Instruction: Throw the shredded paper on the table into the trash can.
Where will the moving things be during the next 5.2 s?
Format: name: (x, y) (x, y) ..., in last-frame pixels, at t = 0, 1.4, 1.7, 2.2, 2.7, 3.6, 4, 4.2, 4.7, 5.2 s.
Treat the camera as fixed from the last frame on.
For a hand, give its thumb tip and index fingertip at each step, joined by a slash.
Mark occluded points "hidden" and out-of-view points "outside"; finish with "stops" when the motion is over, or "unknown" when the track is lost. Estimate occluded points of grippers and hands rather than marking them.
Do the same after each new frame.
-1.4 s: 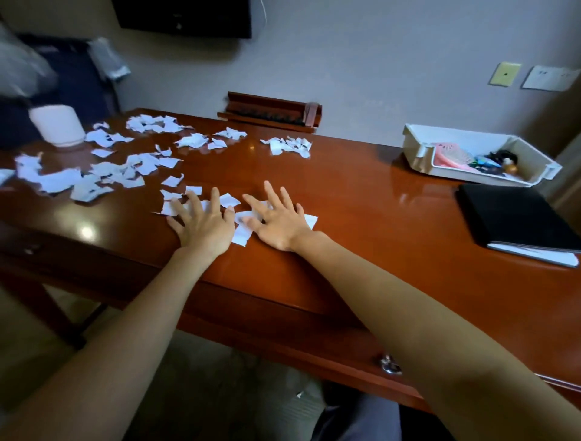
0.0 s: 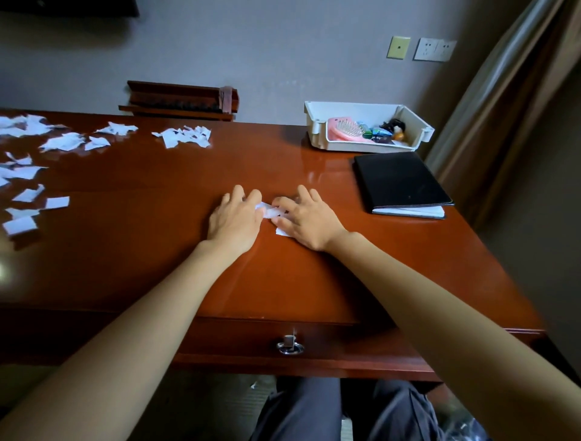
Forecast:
bunch of white paper scraps: (261, 210) (259, 230) (264, 230) (365, 214) outside outside outside outside hidden hidden
bunch of white paper scraps: (282, 221) (315, 227) (304, 224) (410, 198) outside outside outside outside hidden hidden
left hand: (259, 202)/(256, 194) (278, 225)/(256, 216) (279, 226)/(263, 223) (376, 197)/(376, 211) outside outside outside/(522, 437) (509, 440)/(514, 434) outside (438, 216)/(423, 211)
right hand: (274, 216)/(273, 200) (302, 234)/(317, 207) (302, 222)/(308, 215) (407, 199)/(409, 210) outside outside outside outside outside (511, 261)/(500, 256)

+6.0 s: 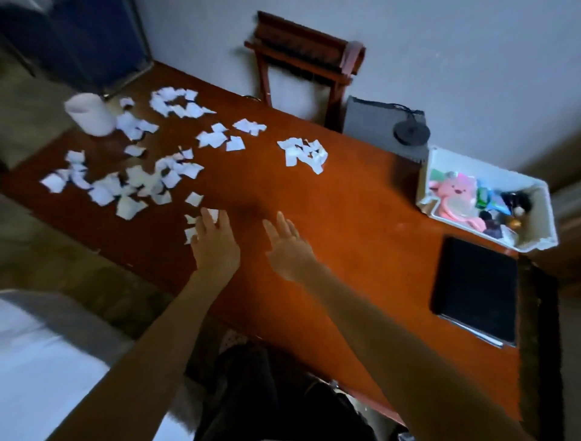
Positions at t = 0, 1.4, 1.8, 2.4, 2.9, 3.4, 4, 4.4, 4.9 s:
pile of white paper scraps: (154, 182) (240, 215) (313, 245) (345, 256) stops
bunch of white paper scraps: (66, 173) (66, 173) (66, 173) (66, 173) (70, 165) (91, 156) (96, 184) (154, 177) (249, 208)
bunch of white paper scraps: (134, 127) (134, 127) (134, 127) (134, 127) (134, 127) (137, 127) (163, 163) (210, 180) (303, 215)
left hand: (229, 236)/(218, 206) (234, 214)/(232, 196) (308, 245)/(308, 233) (191, 171)/(198, 164) (93, 170)/(80, 151) (110, 152)/(118, 149) (119, 197)/(119, 182) (174, 186)/(174, 176) (269, 218)/(267, 206)
right hand: (271, 250)/(265, 216) (261, 224)/(269, 213) (336, 248)/(343, 230) (227, 195)/(227, 182) (117, 153)/(118, 134) (120, 129)/(121, 116) (143, 172)/(148, 157) (191, 188)/(197, 172) (283, 222)/(292, 205)

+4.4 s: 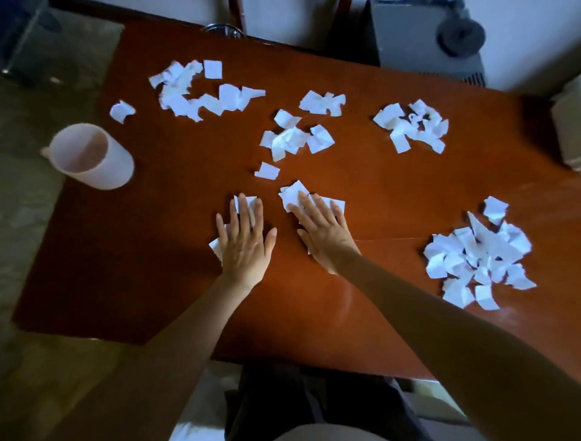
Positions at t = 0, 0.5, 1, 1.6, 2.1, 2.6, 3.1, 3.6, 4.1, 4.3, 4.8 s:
pile of white paper scraps: (478, 257) (478, 257) (478, 257) (478, 257) (478, 257) (478, 257) (478, 257) (477, 253) (459, 257) stops
bunch of white paper scraps: (236, 225) (381, 229) (427, 240) hidden hidden hidden hidden hidden hidden hidden hidden
bunch of white paper scraps: (307, 202) (436, 214) hidden hidden hidden hidden hidden hidden hidden hidden hidden
bunch of white paper scraps: (200, 91) (200, 91) (200, 91) (200, 91) (188, 100) (266, 156) (351, 211) (434, 229) hidden hidden hidden
bunch of white paper scraps: (322, 104) (322, 104) (322, 104) (322, 104) (322, 104) (322, 104) (322, 104) (322, 104) (322, 104) (320, 106) (353, 137)
bunch of white paper scraps: (412, 125) (412, 125) (412, 125) (412, 125) (412, 125) (412, 125) (412, 125) (412, 125) (412, 125) (399, 123) (403, 154)
left hand: (270, 230)/(252, 210) (408, 235)/(388, 214) (425, 193)/(402, 165) (195, 95)/(173, 68) (160, 73)/(144, 64) (262, 132)/(250, 120) (360, 194)/(334, 189) (459, 224)/(426, 204) (384, 139)/(368, 111) (362, 110)/(349, 86) (400, 145)/(380, 127)
right hand: (299, 228)/(292, 199) (433, 237)/(430, 209) (454, 186)/(443, 189) (233, 92)/(229, 68) (192, 84)/(181, 67) (272, 138)/(266, 131) (369, 201)/(363, 172) (462, 203)/(454, 184) (428, 129)/(433, 108) (403, 114)/(412, 97) (399, 151)/(390, 131)

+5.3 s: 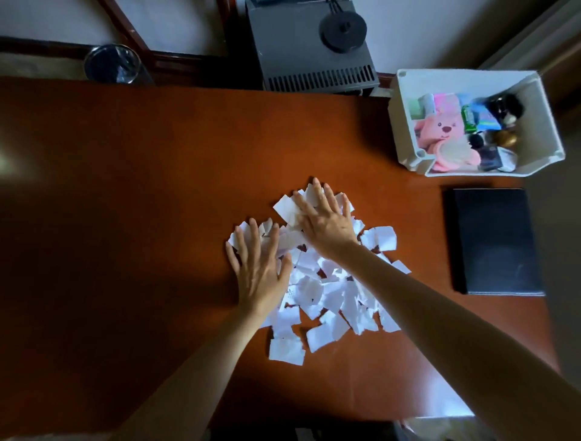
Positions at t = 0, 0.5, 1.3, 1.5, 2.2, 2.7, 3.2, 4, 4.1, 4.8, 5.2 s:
pile of white paper scraps: (322, 277) (371, 272) (378, 276) stops
bunch of white paper scraps: (254, 238) (307, 237) hidden hidden hidden hidden hidden hidden hidden hidden hidden
bunch of white paper scraps: (313, 207) (367, 216) hidden hidden hidden hidden hidden hidden hidden hidden hidden
bunch of white paper scraps: hidden hidden (357, 318) (360, 327) (373, 326) (409, 325) (553, 368) (572, 395) (547, 382) (485, 351) (486, 360)
bunch of white paper scraps: hidden hidden (418, 307) (428, 307) (428, 306) (454, 289) (579, 337) (572, 404) (549, 391) (478, 363) (477, 363)
left hand: (288, 254)/(274, 226) (354, 256)/(331, 222) (371, 317)/(357, 288) (382, 332)/(362, 303) (379, 329)/(374, 307) (404, 320)/(398, 300) (544, 354)/(544, 336) (564, 386)/(565, 382) (539, 375)/(540, 369) (484, 357)/(484, 344) (480, 359)/(483, 340)
right hand: (301, 213)/(297, 191) (377, 232)/(370, 206) (425, 293)/(424, 262) (423, 321)/(431, 288) (425, 324)/(428, 301) (472, 306)/(478, 288) outside outside/(580, 414) (559, 401)/(556, 401) (486, 373)/(480, 362) (481, 376)/(479, 365)

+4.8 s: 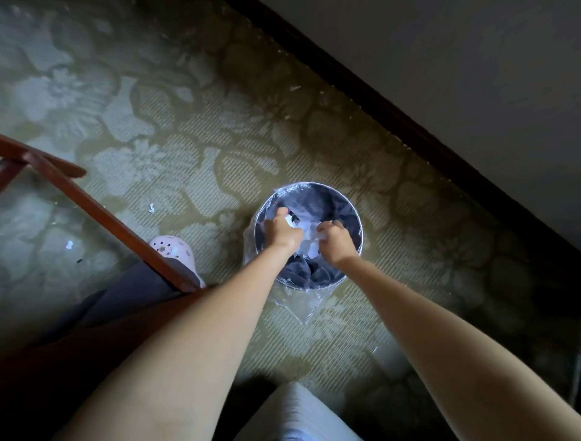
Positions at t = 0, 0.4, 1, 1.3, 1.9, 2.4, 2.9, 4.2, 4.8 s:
bunch of white paper scraps: (291, 221) (290, 239) hidden hidden hidden hidden hidden hidden hidden
bunch of white paper scraps: (315, 236) (306, 244) hidden hidden hidden hidden hidden hidden hidden
bunch of white paper scraps: hidden hidden hidden hidden hidden hidden hidden (61, 284) (322, 218)
left hand: (295, 231)/(289, 210) (273, 250)/(267, 213) unknown
right hand: (330, 242)/(319, 231) (319, 258)/(314, 241) unknown

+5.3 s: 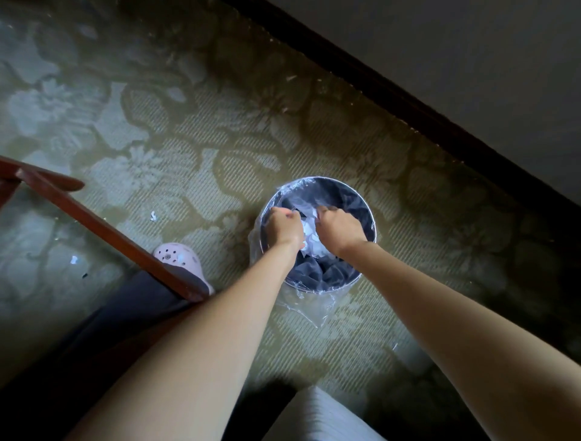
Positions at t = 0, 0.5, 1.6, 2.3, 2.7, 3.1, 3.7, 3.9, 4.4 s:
bunch of white paper scraps: (319, 221) (309, 235) hidden hidden hidden hidden hidden hidden hidden
left hand: (291, 214)/(298, 212) (277, 235)/(275, 225) unknown
right hand: (326, 217)/(324, 215) (328, 240)/(321, 222) unknown

